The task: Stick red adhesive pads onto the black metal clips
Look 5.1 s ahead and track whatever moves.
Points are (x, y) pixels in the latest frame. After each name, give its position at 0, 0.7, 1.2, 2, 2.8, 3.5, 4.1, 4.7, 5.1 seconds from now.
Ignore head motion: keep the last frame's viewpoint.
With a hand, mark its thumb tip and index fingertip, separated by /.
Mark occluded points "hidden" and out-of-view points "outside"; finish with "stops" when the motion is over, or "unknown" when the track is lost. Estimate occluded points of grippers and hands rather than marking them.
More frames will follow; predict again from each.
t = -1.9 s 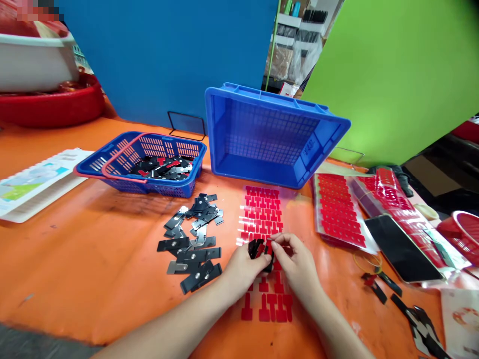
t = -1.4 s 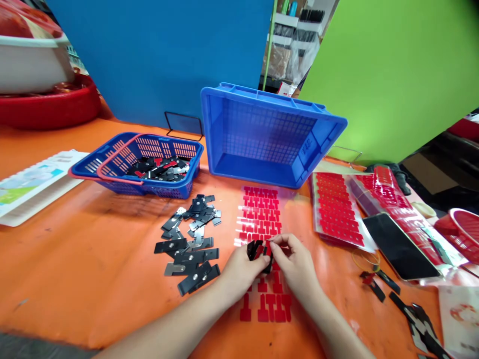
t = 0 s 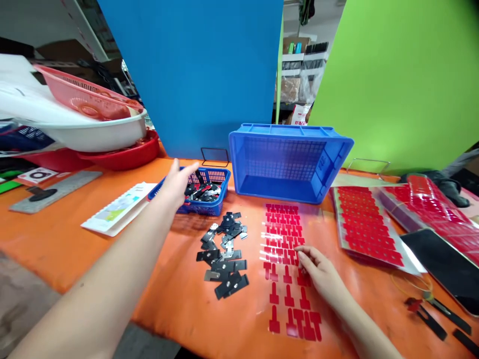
black metal clip: hidden hidden (239, 247) (271, 236) (275, 243) (287, 254) stops
red adhesive pad: hidden hidden hidden hidden (276, 267) (290, 247) stops
left hand: (196, 165)/(191, 161) (239, 231)/(242, 227) (241, 248)/(237, 251) (267, 233)/(268, 234) (274, 240)/(278, 233) (290, 264)/(290, 241) stops
right hand: (300, 255)/(296, 252) (305, 257)/(300, 255) (292, 265)/(286, 265) (273, 273)/(271, 264) (282, 268)/(277, 266) (293, 250)/(294, 246) stops

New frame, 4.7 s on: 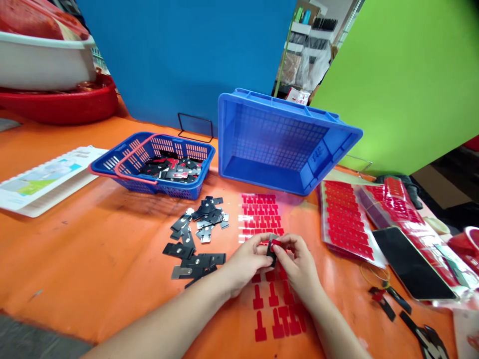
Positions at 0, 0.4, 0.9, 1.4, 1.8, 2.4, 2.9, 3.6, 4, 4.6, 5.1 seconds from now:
black metal clip: (272, 251) (272, 252) (271, 252) (272, 251) (270, 254) (271, 253) (272, 254) (274, 255) (250, 241) (204, 222) (215, 207)
left hand: (274, 263)/(276, 240) (274, 264)/(278, 238) (273, 264)/(278, 239) (272, 265)/(279, 239) (277, 255)/(276, 241) (277, 253)/(276, 240) (280, 256)/(280, 243) (279, 259)/(280, 244) (253, 237)/(254, 227) (213, 221)/(213, 217) (219, 214)/(216, 212)
right hand: (279, 248)/(279, 243) (278, 249)/(279, 243) (278, 250)/(277, 245) (281, 251)/(278, 245) (280, 252)/(277, 245) (279, 248)/(279, 245) (281, 244)/(280, 243) (276, 240)/(273, 242) (295, 238)/(288, 234) (297, 276)/(288, 265) (300, 273)/(292, 265)

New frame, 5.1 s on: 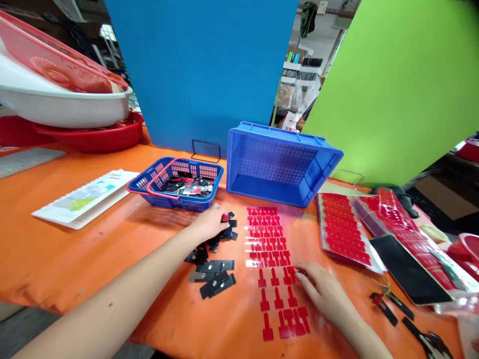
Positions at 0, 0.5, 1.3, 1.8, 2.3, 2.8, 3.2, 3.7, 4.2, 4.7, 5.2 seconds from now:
black metal clip: (225, 218) (240, 229) (268, 250) (268, 249) (266, 248) (267, 249) (268, 249) (266, 248) (271, 253) stops
black metal clip: (231, 216) (252, 247) (277, 259) (276, 258) (274, 256) (274, 257) (275, 257) (275, 255) (281, 257) stops
red adhesive pad: hidden hidden hidden hidden hidden (290, 270) (289, 269) (302, 251) (285, 253) stops
left hand: (229, 224)/(226, 223) (248, 240)/(257, 243) (283, 256)/(282, 253) (281, 248)/(279, 254) (280, 248)/(279, 252) (278, 253)/(278, 254) (280, 252)/(280, 252) (281, 252)/(280, 251) (286, 266)/(284, 256) (286, 266)/(285, 253) (286, 265)/(284, 257)
right hand: (302, 275)/(295, 270) (296, 274)/(294, 271) (292, 276)/(291, 268) (300, 251)/(291, 241) (312, 245)/(310, 254) (292, 276)/(292, 269) (293, 271)/(292, 274) (305, 256)/(307, 250) (288, 254)/(289, 249) stops

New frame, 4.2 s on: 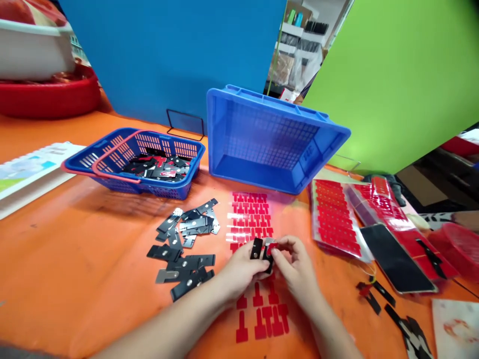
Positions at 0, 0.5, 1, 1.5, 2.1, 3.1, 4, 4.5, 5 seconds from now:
black metal clip: (257, 249) (256, 249) (256, 249) (256, 250) (256, 249) (259, 252) (259, 253) (229, 236) (183, 282)
black metal clip: (268, 254) (267, 254) (268, 255) (267, 256) (267, 255) (269, 259) (269, 261) (239, 237) hidden
red adhesive pad: (272, 248) (271, 250) (271, 251) (271, 251) (269, 252) (268, 252) (271, 248) (238, 224) hidden
left hand: (274, 265)/(271, 252) (274, 265)/(273, 249) (274, 265)/(272, 254) (273, 265)/(272, 256) (272, 264)/(273, 251) (277, 260)/(274, 255) (274, 260)/(273, 256) (239, 237)/(241, 230) (193, 293)/(185, 289)
right hand: (276, 250)/(278, 244) (276, 253)/(277, 247) (277, 253)/(277, 248) (276, 254)/(276, 250) (276, 258)/(273, 253) (276, 248)/(276, 248) (269, 250)/(276, 234) (283, 243)/(274, 243) (275, 254)/(269, 252)

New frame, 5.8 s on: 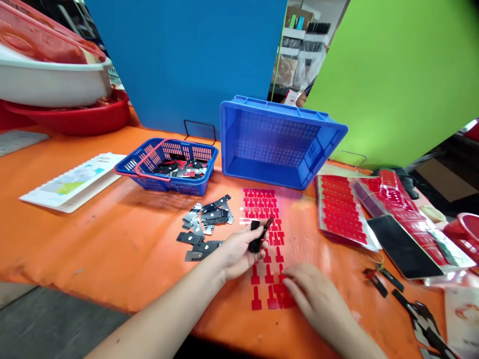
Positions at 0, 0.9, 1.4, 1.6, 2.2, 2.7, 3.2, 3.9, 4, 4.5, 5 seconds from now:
black metal clip: (255, 236) (268, 248) (268, 246) (267, 243) (266, 242) stops
black metal clip: (265, 229) (276, 248) (277, 244) (277, 242) stops
red adhesive pad: hidden hidden (305, 277) (289, 228) (278, 236) (277, 236) (277, 237) stops
left hand: (263, 229)/(268, 224) (280, 248)/(281, 243) (279, 253)/(281, 240) (278, 251)/(279, 239) (276, 250)/(275, 239) (276, 250)/(275, 241) (276, 250)/(275, 241) (277, 249)/(274, 241) (276, 249)/(274, 242) (276, 249)/(275, 239) (278, 241)/(276, 234)
right hand: (290, 281)/(282, 278) (283, 297)/(280, 289) (312, 278)/(313, 274) (293, 233)/(297, 228) (281, 239)/(282, 235) (280, 239)/(281, 236) (280, 241)/(280, 237) (280, 242)/(279, 240) (280, 242)/(279, 240) (282, 241)/(279, 236) (279, 245)/(275, 240)

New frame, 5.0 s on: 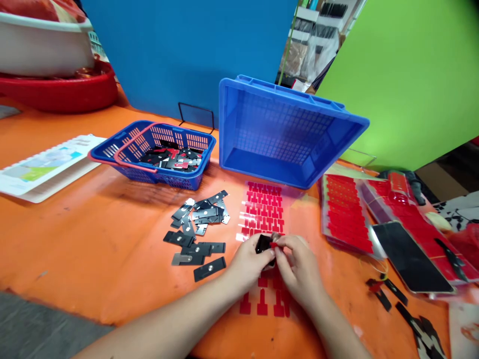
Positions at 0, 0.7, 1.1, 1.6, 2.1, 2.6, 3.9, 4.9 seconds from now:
black metal clip: (263, 246) (266, 247) (265, 247) (269, 250) (239, 222) hidden hidden hidden
black metal clip: hidden hidden hidden hidden hidden hidden (274, 265) (275, 249)
red adhesive pad: hidden hidden hidden hidden hidden hidden (289, 298) (326, 242)
left hand: (280, 249)/(277, 240) (282, 253)/(277, 250) (282, 252)/(278, 249) (283, 257)/(282, 250) (253, 227)/(253, 220) (205, 180)/(210, 173) (276, 264)/(280, 247) (269, 256)/(267, 252)
right hand: (280, 253)/(276, 248) (283, 239)/(281, 238) (282, 241)/(280, 239) (289, 231)/(277, 237) (282, 251)/(278, 230) (286, 246)/(280, 233) (294, 311)/(293, 299) (328, 258)/(335, 243)

